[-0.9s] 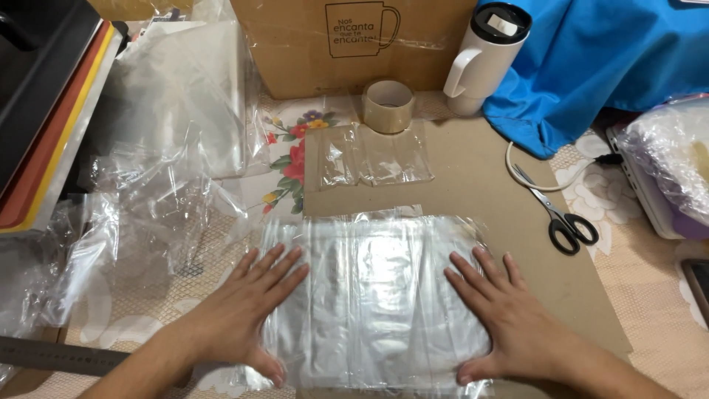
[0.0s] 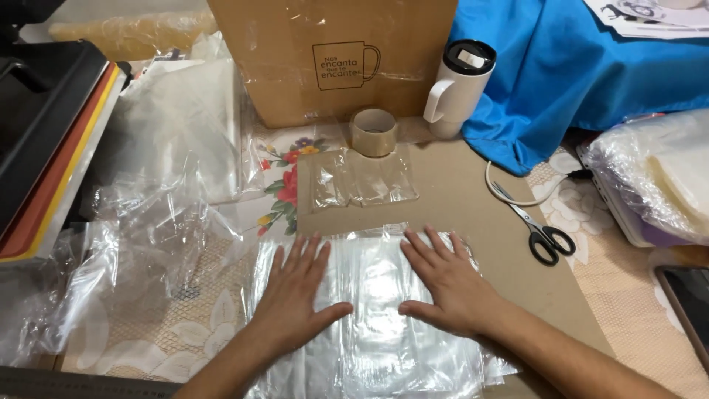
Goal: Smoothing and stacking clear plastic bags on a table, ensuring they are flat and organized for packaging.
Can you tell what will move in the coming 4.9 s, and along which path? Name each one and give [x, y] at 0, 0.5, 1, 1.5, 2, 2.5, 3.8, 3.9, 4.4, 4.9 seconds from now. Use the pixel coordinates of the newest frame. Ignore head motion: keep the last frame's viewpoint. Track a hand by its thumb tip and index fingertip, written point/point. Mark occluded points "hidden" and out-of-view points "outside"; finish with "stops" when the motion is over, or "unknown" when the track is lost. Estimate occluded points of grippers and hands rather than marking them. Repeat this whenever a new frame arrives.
stack of clear plastic bags: [368, 316] [362, 313] [354, 311] stops
single clear plastic bag: hidden hidden [389, 317] [359, 300] [370, 308] [370, 307] [280, 256] [271, 255] [357, 267] [374, 284]
left hand: [354, 307]/[327, 243] [317, 304]/[289, 249] outside/[398, 313] [323, 297]/[309, 260] [373, 348]/[385, 344] [368, 353]/[372, 377] [253, 266]/[258, 251] [225, 246]/[227, 231] [376, 326]/[397, 316] [381, 323]/[384, 317]
right hand: [397, 308]/[400, 241] [448, 295]/[450, 233] [417, 368]/[420, 360] [429, 363]/[420, 322] [418, 370]/[414, 365] [413, 328]/[413, 325] [395, 365]/[381, 339] [395, 361]/[385, 344] [402, 339]/[393, 327] [412, 312]/[401, 303]

